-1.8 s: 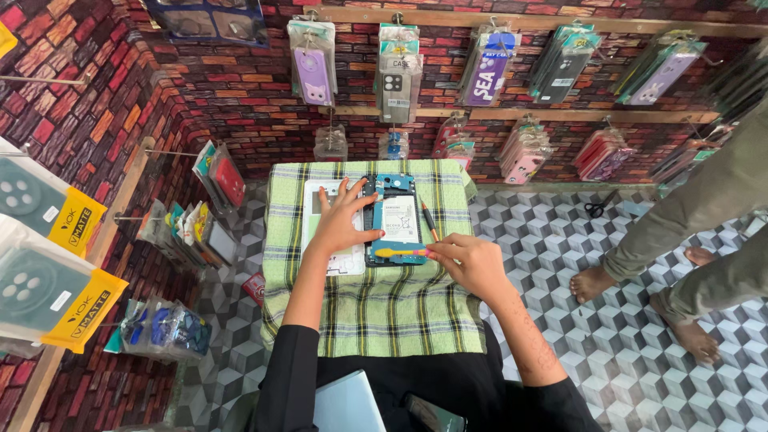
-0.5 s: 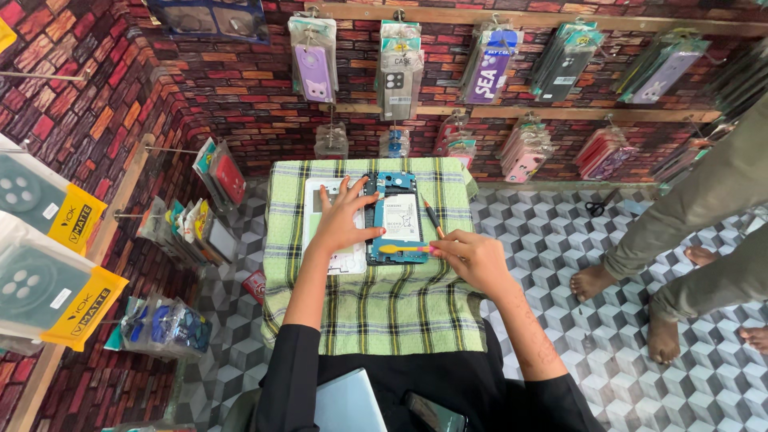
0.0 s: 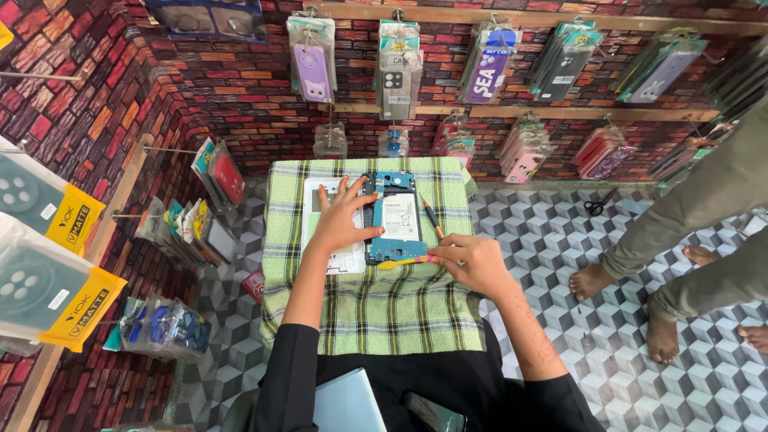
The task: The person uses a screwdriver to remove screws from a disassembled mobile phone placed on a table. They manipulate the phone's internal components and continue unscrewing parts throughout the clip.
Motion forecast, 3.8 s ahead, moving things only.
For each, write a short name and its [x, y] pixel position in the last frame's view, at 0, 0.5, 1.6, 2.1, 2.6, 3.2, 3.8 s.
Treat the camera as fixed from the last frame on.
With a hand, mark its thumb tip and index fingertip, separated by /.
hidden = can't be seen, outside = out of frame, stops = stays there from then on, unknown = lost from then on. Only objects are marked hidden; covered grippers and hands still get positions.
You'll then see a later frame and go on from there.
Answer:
yellow and pink toothbrush: [426, 258] [430, 252] [425, 226] [428, 225] [424, 226] [424, 230] [413, 237]
left hand: [384, 236]/[377, 199] [384, 237]/[377, 200] [390, 250]/[381, 194] [380, 235]/[374, 198] [373, 229]/[370, 198] [375, 229]/[360, 178] [368, 252]/[371, 189]
right hand: [434, 260]/[430, 251] [439, 254]/[438, 249] [436, 234]/[431, 222] [439, 232]/[436, 221] [437, 234]/[433, 223] [435, 236]/[431, 227] [425, 243]/[418, 233]

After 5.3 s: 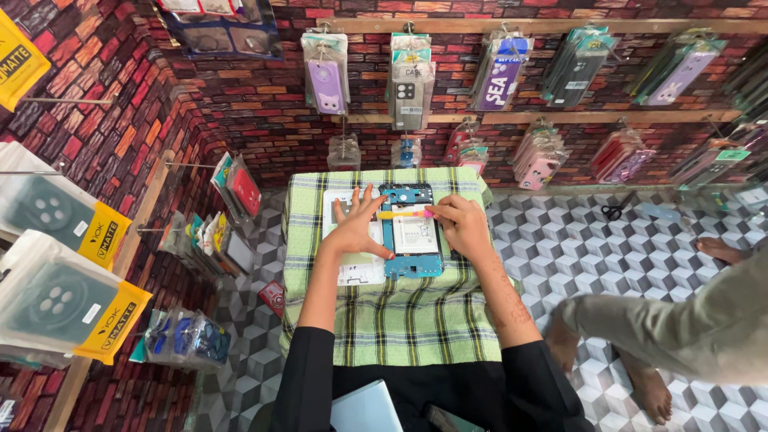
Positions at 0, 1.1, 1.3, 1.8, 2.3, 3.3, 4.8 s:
yellow and pink toothbrush: [425, 214] [424, 204] [424, 205] [423, 207] [429, 205] [441, 205] [449, 192]
left hand: [388, 266]/[384, 196] [390, 267]/[374, 187] [392, 267]/[373, 186] [391, 265]/[375, 187] [390, 266]/[384, 196] [395, 264]/[383, 195] [389, 226]/[373, 202]
right hand: [435, 216]/[429, 210] [437, 212]/[429, 200] [437, 213]/[428, 201] [430, 215]/[426, 202] [433, 208]/[436, 205] [443, 208]/[450, 207] [462, 215]/[457, 194]

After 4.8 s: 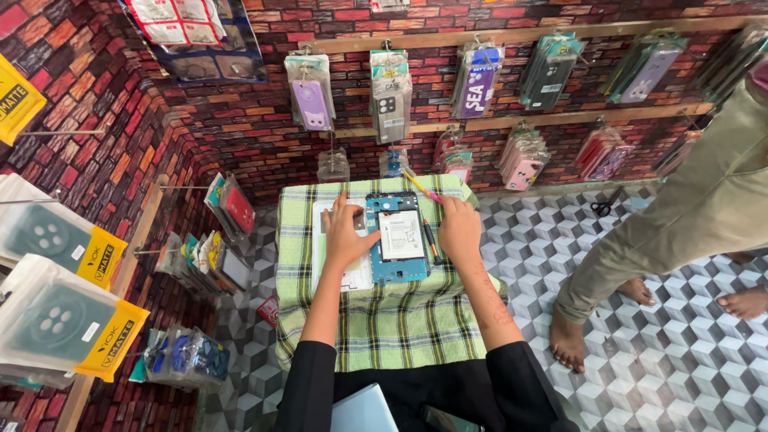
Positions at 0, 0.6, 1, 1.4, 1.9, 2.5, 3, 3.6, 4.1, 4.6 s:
blue C-shaped circuit board: [373, 236] [380, 265] [379, 268] [386, 268] [394, 267] [398, 209] [378, 200] [367, 219] [372, 233] [375, 237]
left hand: [378, 234]/[361, 212] [385, 237]/[362, 232] [387, 236]/[373, 205] [391, 232]/[380, 211] [391, 240]/[386, 234] [364, 212]/[373, 213] [357, 209]/[364, 209] [365, 220]/[356, 204] [367, 226]/[363, 216] [360, 223]/[363, 222]
right hand: [448, 218]/[441, 198] [445, 218]/[440, 200] [416, 234]/[420, 224] [418, 241]/[424, 227] [425, 238]/[423, 225] [462, 211]/[459, 207] [441, 221]/[443, 213] [413, 246]/[418, 239] [418, 241]/[418, 235] [428, 228]/[423, 232]

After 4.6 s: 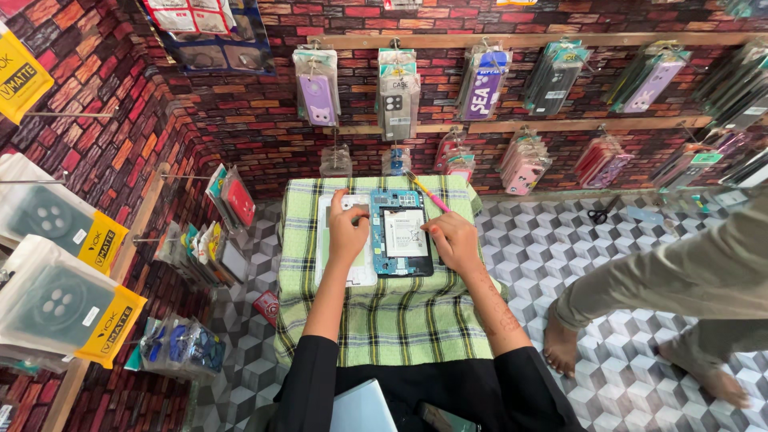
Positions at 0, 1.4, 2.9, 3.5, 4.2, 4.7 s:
black and orange screwdriver: hidden hidden [443, 233] [458, 236] [443, 252] [440, 252]
left hand: [363, 218]/[366, 216] [391, 239]/[383, 199] [394, 246]/[384, 213] stops
right hand: [431, 224]/[426, 229] [431, 222]/[425, 229] [465, 243]/[463, 240] [491, 239]/[490, 234] [477, 244]/[471, 239] [471, 245]/[463, 239]

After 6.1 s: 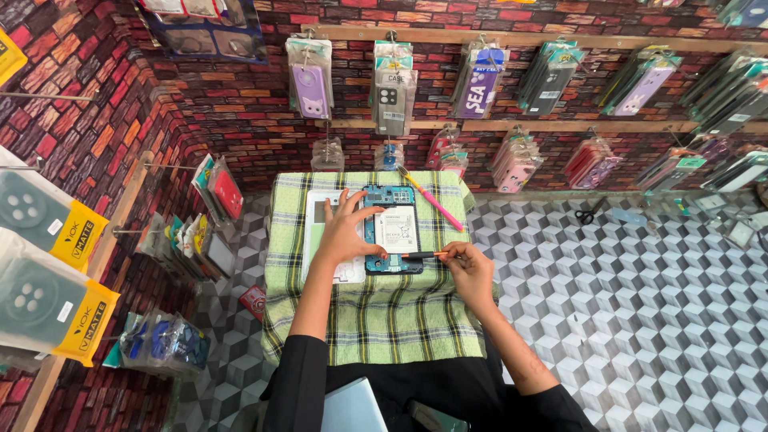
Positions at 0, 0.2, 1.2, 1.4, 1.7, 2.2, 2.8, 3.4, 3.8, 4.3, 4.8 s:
black and orange screwdriver: [425, 254] [425, 255] [420, 246] [424, 248] [437, 245] [447, 242] [454, 247] [460, 250] [447, 246] [410, 236] [390, 248]
left hand: [387, 263]/[381, 213] [385, 265]/[382, 215] [386, 259]/[385, 216] [385, 266]/[385, 217] [388, 269]/[387, 215] [396, 247]/[378, 195] [391, 261]/[370, 185] [381, 267]/[374, 188] [380, 260]/[379, 182] [378, 261]/[384, 183] [383, 261]/[373, 191]
right hand: [446, 257]/[449, 255] [447, 258]/[449, 256] [440, 252]/[445, 254] [444, 251]/[450, 255] [453, 249]/[460, 252] [453, 248]/[463, 253] [467, 247]/[483, 242] [466, 251]/[487, 241] [439, 256]/[461, 236] [406, 250]/[414, 221] [409, 266]/[391, 248]

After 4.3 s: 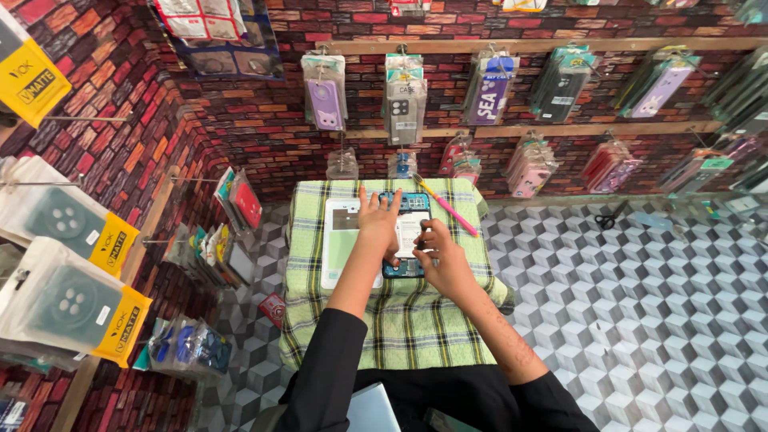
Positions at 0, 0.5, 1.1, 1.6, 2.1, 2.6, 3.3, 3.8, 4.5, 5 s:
black and orange screwdriver: [422, 240] [403, 252] [417, 241] [423, 247] [405, 203] [386, 214] [383, 215] [386, 212] [434, 241] [437, 246]
left hand: [392, 265]/[397, 189] [397, 265]/[386, 197] [365, 219]/[358, 194] [366, 220]/[362, 198] [366, 217]/[363, 197] [363, 213]/[363, 198] [362, 213]/[364, 199] [363, 213]/[364, 199] [371, 213]/[365, 201] [394, 237]/[364, 200]
right hand: [419, 254]/[426, 225] [422, 270]/[405, 252] [424, 258]/[416, 229] [423, 257]/[430, 225] [387, 215]/[427, 183] [373, 227]/[404, 189] [371, 230]/[398, 190] [374, 226]/[404, 189] [420, 251]/[456, 215] [424, 256]/[464, 223]

